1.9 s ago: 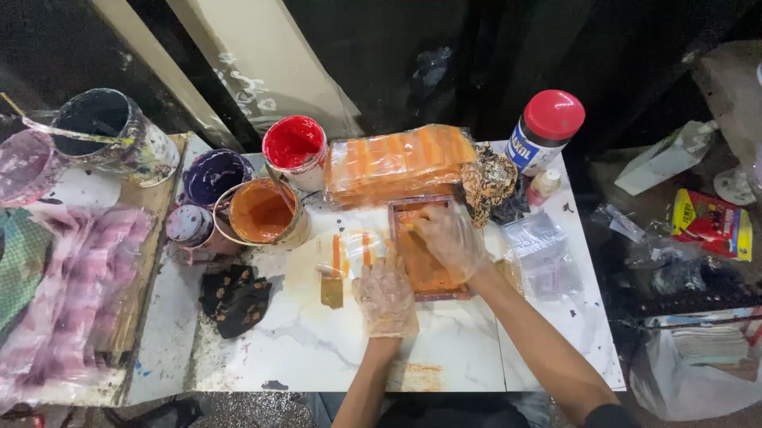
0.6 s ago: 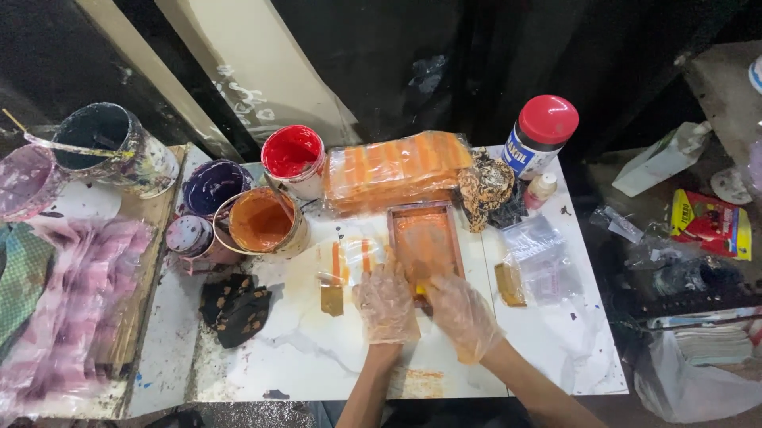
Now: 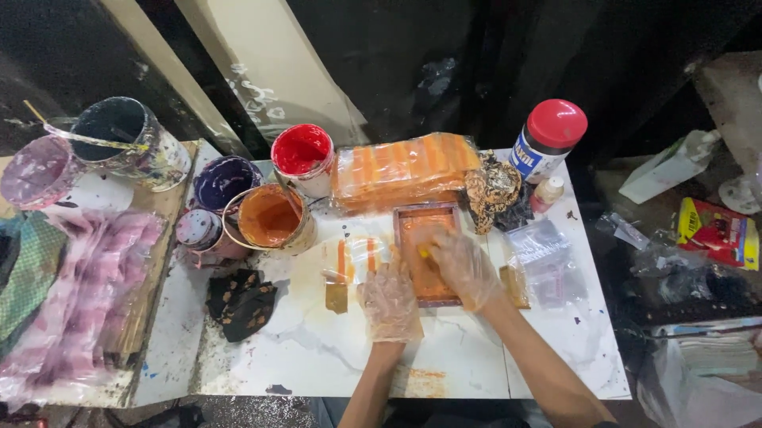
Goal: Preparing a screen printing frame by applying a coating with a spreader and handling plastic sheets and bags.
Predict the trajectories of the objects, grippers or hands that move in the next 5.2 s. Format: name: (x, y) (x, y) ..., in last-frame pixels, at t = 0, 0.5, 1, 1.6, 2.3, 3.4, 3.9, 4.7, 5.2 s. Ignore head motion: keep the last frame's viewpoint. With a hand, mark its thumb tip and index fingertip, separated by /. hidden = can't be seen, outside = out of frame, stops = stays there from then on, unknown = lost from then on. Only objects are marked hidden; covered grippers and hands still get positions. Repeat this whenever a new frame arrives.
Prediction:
small yellow squeegee: (425, 252) (438, 256) (428, 274) (414, 220) (438, 237) (420, 245) (440, 268) (429, 257) (427, 266)
left hand: (407, 266)/(402, 258) (408, 266)/(402, 257) (412, 284)/(398, 254) (411, 281)/(398, 250) (409, 262)/(405, 258) (405, 266)/(401, 260) (406, 263)/(399, 254) (405, 271)/(400, 263) (404, 269)/(400, 260)
right hand: (427, 250)/(426, 260) (437, 259)/(446, 267) (456, 280)/(448, 269) (418, 218)/(420, 223) (437, 242)/(445, 246) (421, 242)/(424, 240) (443, 267)/(455, 277) (440, 263)/(440, 260) (440, 265)/(428, 262)

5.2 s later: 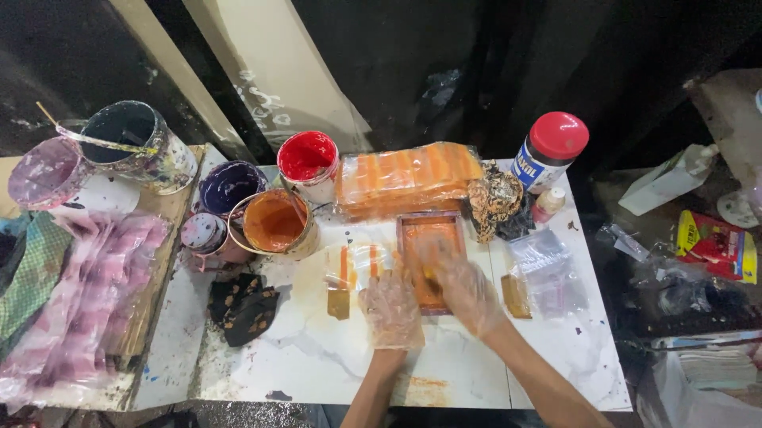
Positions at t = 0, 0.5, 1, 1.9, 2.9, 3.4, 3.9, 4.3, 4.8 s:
wooden screen printing frame: (431, 259) (434, 263) (434, 263) (437, 263) (437, 324) (434, 350) stops
small yellow squeegee: (430, 275) (431, 234) (429, 220) (384, 333) stops
plastic sheet with orange stripes: (362, 262) (362, 262) (362, 262) (368, 266) (384, 262) (389, 264) (391, 263) (405, 254) (415, 162)
left hand: (407, 278)/(404, 268) (407, 276)/(402, 264) (410, 273)/(405, 275) (335, 256)/(326, 249) (321, 257)/(318, 256) (334, 254)/(329, 258) (328, 261)/(325, 252) (336, 256)/(321, 240) (347, 149)/(343, 129)
right hand: (443, 275)/(431, 270) (439, 234)/(436, 236) (445, 232)/(438, 220) (464, 267)/(469, 273) (465, 296)/(458, 295) (448, 294)/(440, 286) (453, 259)/(449, 239) (488, 252)/(501, 225) (490, 154)/(500, 132)

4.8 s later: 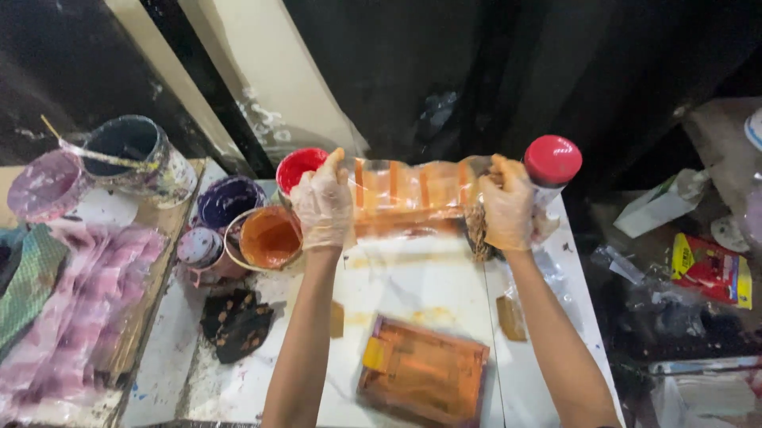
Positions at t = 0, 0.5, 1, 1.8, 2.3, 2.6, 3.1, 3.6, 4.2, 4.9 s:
left hand: (344, 170)/(341, 152) (348, 173)/(347, 157) (412, 184)/(406, 174) (451, 276)/(452, 281) (415, 271)/(416, 270) (419, 286)/(410, 277) (407, 277)/(420, 286) (501, 246)/(515, 253) (506, 256)/(514, 252) (516, 262)/(535, 252)
right hand: (485, 178)/(495, 156) (468, 173)/(478, 154) (448, 166)/(459, 145) (421, 180)/(428, 192) (437, 172)/(418, 159) (453, 178)/(424, 161) (420, 194)/(421, 227) (567, 245)/(549, 225) (557, 280)/(561, 263) (556, 288)/(567, 278)

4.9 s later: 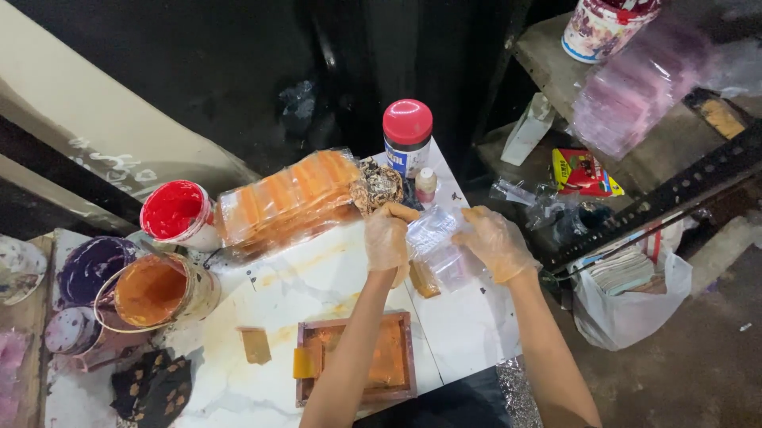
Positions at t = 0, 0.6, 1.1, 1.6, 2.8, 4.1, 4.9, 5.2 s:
blank clear plastic sheet: (433, 232) (443, 232) (437, 223) (423, 213) (436, 240) (439, 246) (315, 289) (307, 295)
left hand: (406, 229)/(419, 214) (406, 230)/(429, 212) (438, 225)/(426, 192) (398, 199)/(402, 198) (432, 221)/(415, 181) (422, 234)/(429, 211) (251, 299)/(250, 279) (243, 302)/(228, 284)
right hand: (453, 239)/(461, 226) (458, 218)/(460, 220) (453, 201)/(451, 201) (428, 231)/(412, 180) (445, 227)/(441, 232) (452, 240)/(452, 238) (367, 262)/(365, 251) (355, 262)/(353, 249)

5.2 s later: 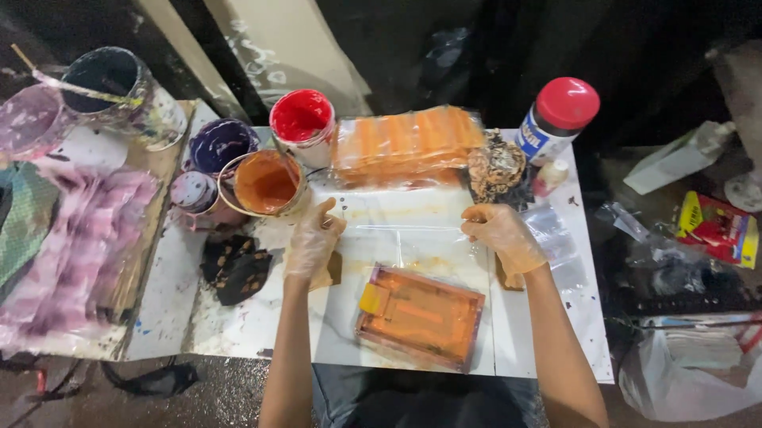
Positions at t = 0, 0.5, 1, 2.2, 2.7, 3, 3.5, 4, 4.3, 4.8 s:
wooden screen printing frame: (420, 316) (420, 316) (420, 316) (420, 316) (420, 316) (420, 316) (426, 319) (435, 279) (434, 249) (421, 243)
blank clear plastic sheet: (402, 241) (412, 237) (414, 238) (414, 236) (416, 238) (413, 237) (414, 235) (376, 230) (405, 232) (405, 232)
left hand: (343, 223)/(333, 203) (344, 219)/(333, 204) (343, 216)/(336, 206) (346, 219)/(331, 209) (345, 218)/(331, 209) (344, 219)/(332, 210) (335, 219)/(336, 231) (314, 218)/(335, 219) (365, 226)/(357, 209) (384, 227)/(361, 201)
right hand: (462, 228)/(462, 215) (473, 227)/(472, 215) (477, 230)/(476, 215) (474, 230)/(479, 217) (484, 229)/(488, 219) (455, 231)/(460, 233) (432, 282)/(445, 294) (452, 249)/(455, 261) (459, 224)/(466, 229) (451, 196)/(452, 196)

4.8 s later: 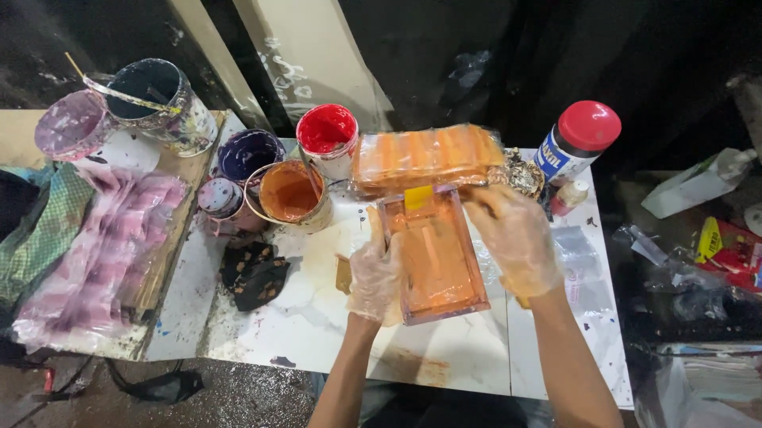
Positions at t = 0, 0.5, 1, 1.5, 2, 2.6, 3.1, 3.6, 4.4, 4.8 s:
wooden screen printing frame: (432, 254) (435, 251) (442, 185) (390, 252) (373, 254) (370, 247) stops
small yellow squeegee: (419, 199) (427, 201) (465, 147) (406, 215) (387, 217) (420, 202) (419, 204) (414, 206) (370, 217) (356, 273)
left hand: (397, 237)/(374, 211) (402, 225)/(376, 197) (407, 159)/(385, 117) (355, 239)/(361, 223) (350, 225)/(337, 207) (345, 225)/(337, 205) (350, 224)/(340, 209) (353, 227)/(342, 216) (349, 221)/(338, 239) (339, 224)/(337, 216)
right hand: (465, 208)/(465, 209) (442, 210)/(437, 200) (455, 162)/(471, 148) (405, 226)/(410, 217) (377, 223)/(379, 216) (422, 204)/(428, 195) (419, 206)/(425, 194) (414, 208)/(420, 196) (377, 227)/(378, 228) (367, 275)/(365, 281)

